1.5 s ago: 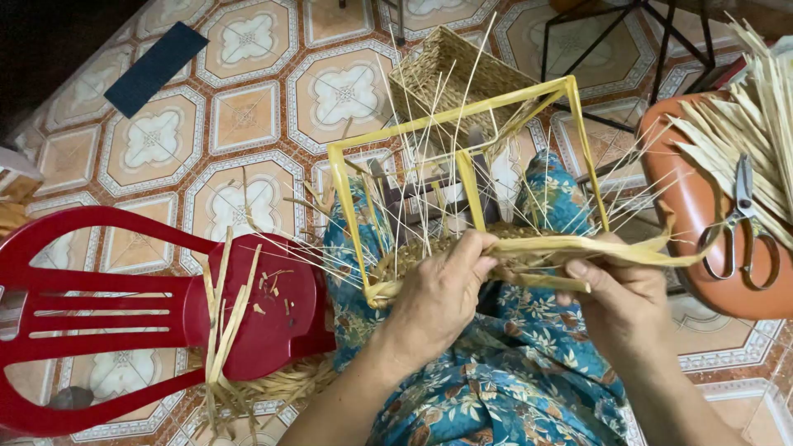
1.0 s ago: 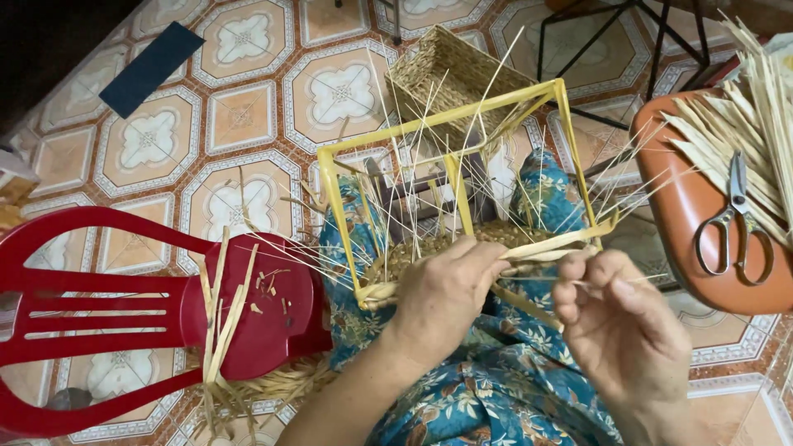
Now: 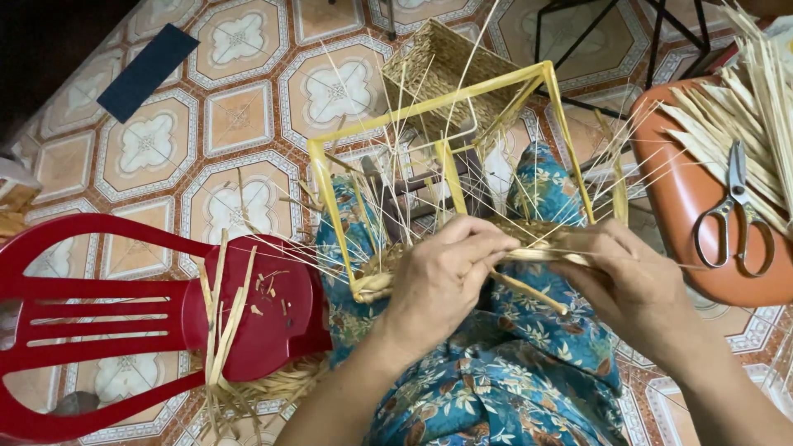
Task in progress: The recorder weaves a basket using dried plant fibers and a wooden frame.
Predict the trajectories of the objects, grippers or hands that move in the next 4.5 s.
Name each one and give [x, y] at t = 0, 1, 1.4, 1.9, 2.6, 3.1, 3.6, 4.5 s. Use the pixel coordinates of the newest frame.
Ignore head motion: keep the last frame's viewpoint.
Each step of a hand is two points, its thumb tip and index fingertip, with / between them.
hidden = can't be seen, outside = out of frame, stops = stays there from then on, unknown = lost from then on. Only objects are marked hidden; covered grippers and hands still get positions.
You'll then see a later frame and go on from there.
left hand: [505, 256]/[512, 242] [507, 263]/[502, 255] [505, 261]/[502, 251] [499, 256]/[500, 252] [505, 264]/[510, 264] [502, 254]/[503, 249] [494, 256]/[496, 246] [512, 243]/[511, 242]
right hand: [556, 276]/[564, 251] [566, 259]/[564, 231] [589, 286]/[573, 255] [547, 253]/[546, 238] [535, 253]/[541, 231] [530, 260]/[521, 235] [526, 234]/[520, 221] [552, 256]/[566, 245]

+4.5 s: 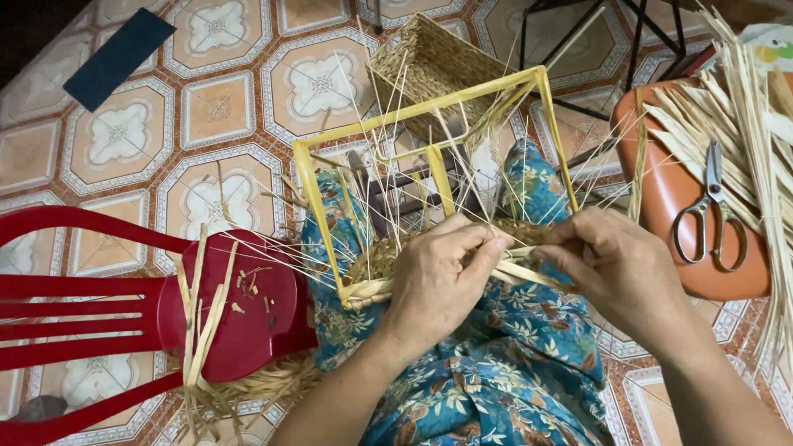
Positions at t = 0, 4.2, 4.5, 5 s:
long wide dried fiber strip: hidden hidden [769, 297] [671, 255]
left hand: [502, 240]/[500, 239] [529, 258]/[523, 226] [516, 258]/[515, 242] [494, 281]/[493, 270]
right hand: [541, 253]/[554, 242] [762, 335]/[739, 325] [603, 280]/[589, 259] [519, 263]/[518, 241]

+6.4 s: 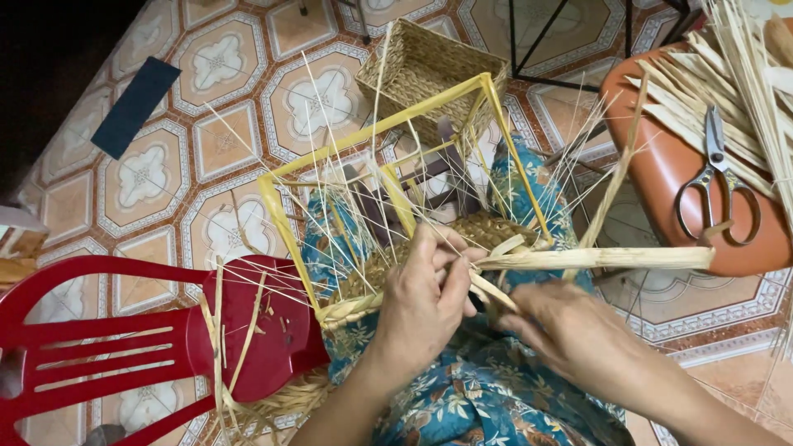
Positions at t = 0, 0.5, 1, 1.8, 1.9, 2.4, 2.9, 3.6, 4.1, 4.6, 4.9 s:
long wide dried fiber strip: [592, 258] [590, 257] [600, 292] [556, 297] [532, 289] [596, 317] [583, 307] [715, 236] [652, 153] [652, 145] [670, 175]
left hand: [466, 257]/[457, 246] [463, 254]/[462, 243] [497, 272]/[494, 256] [478, 252]/[480, 249] [485, 248]/[485, 248] [493, 255]/[496, 249] [483, 267]/[474, 245] [522, 276]/[520, 238] [504, 260]/[503, 249] stops
right hand: [504, 326]/[522, 318] [486, 337]/[481, 300] [631, 181]/[634, 136] [585, 213]/[566, 207] [587, 243]/[567, 257] [556, 266]/[559, 225] [581, 257]/[581, 230] [540, 273]/[528, 240] [561, 283]/[575, 256] [569, 244]/[557, 247] [549, 230]/[533, 231]

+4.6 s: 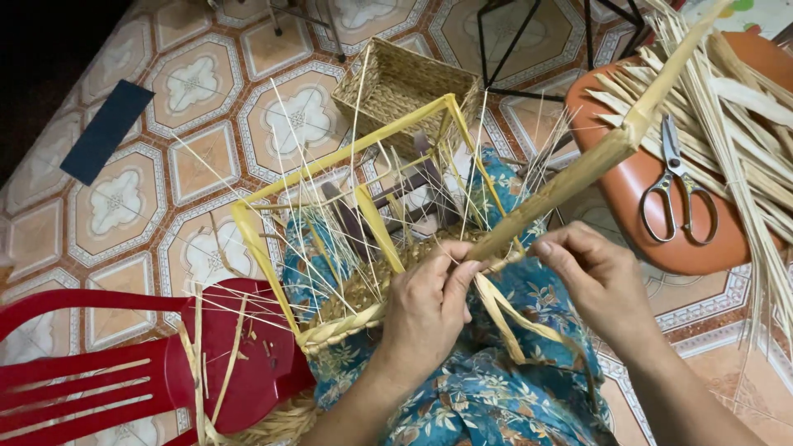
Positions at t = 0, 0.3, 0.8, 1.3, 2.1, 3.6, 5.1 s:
long wide dried fiber strip: [607, 151] [625, 179] [640, 249] [641, 230] [577, 244] [598, 238] [545, 275]
left hand: [475, 262]/[477, 257] [476, 264]/[478, 254] [491, 265]/[504, 257] [480, 258]/[486, 249] [491, 244]/[503, 243] [496, 251]/[490, 246] [477, 270]/[477, 249]
right hand: [542, 247]/[532, 251] [523, 235]/[509, 237] [507, 242]/[504, 205] [525, 237]/[522, 229] [545, 243]/[536, 214] [478, 222]/[482, 196] [547, 202]/[531, 208]

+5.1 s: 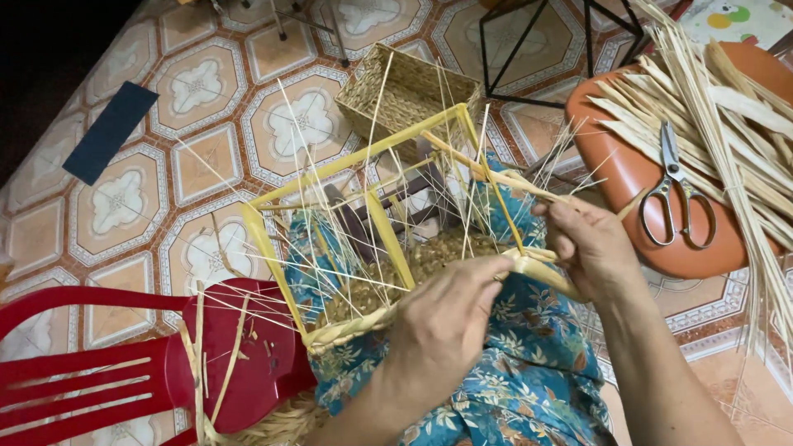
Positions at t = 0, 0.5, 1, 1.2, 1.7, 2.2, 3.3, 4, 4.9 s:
partly woven basket with yellow frame: [389, 235] [387, 230] [384, 230] [385, 228] [387, 228] [388, 219] [393, 227] [304, 200] [412, 121]
long wide dried fiber strip: [558, 280] [549, 274] [549, 274] [549, 274] [549, 274] [549, 274] [717, 195] [379, 121] [422, 147]
left hand: [490, 273]/[491, 252] [460, 251]/[454, 217] [449, 248]/[441, 248] [439, 250]/[434, 250] [383, 290]/[405, 261] [415, 263]/[419, 256] [560, 236]/[549, 218] [354, 144]/[339, 127] [265, 215]/[261, 193]
right hand: [558, 207]/[541, 213] [656, 197]/[640, 196] [650, 201]/[636, 199] [650, 205]/[636, 203] [639, 211]/[628, 211] [636, 217]/[622, 214] [581, 221]/[574, 206] [516, 223]/[510, 209] [580, 124]/[575, 132]

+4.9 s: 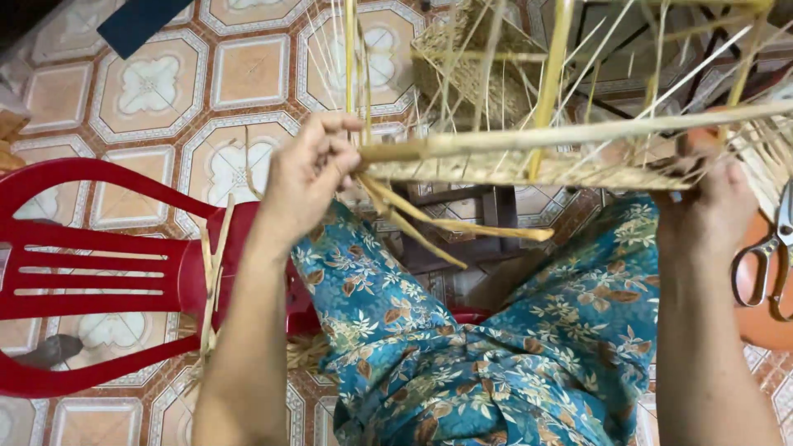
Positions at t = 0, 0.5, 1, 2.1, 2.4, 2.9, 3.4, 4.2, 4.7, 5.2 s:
partly woven basket with yellow frame: [543, 99] [494, 192] [492, 186] [494, 182] [492, 182] [484, 179] [497, 181] stops
long wide dried fiber strip: [570, 134] [506, 216] [497, 161] [293, 112] [432, 113] [520, 249] [517, 261] [451, 264] [444, 266] [406, 262]
left hand: [353, 155]/[357, 129] [352, 243]/[362, 231] [358, 238]/[361, 231] [358, 226]/[360, 224] [359, 227]/[361, 222] [371, 249]/[373, 223] [370, 217]/[375, 214] [384, 227]/[386, 222] [367, 212]/[377, 214] [369, 210]/[379, 207]
right hand: [711, 159]/[702, 166] [645, 226]/[633, 218] [602, 240]/[594, 232] [381, 245]/[362, 201] [405, 239]/[394, 219] [486, 243]/[474, 235] [420, 275]/[409, 266] [460, 188]/[419, 210] [429, 236]/[420, 217] [407, 241]/[389, 212]

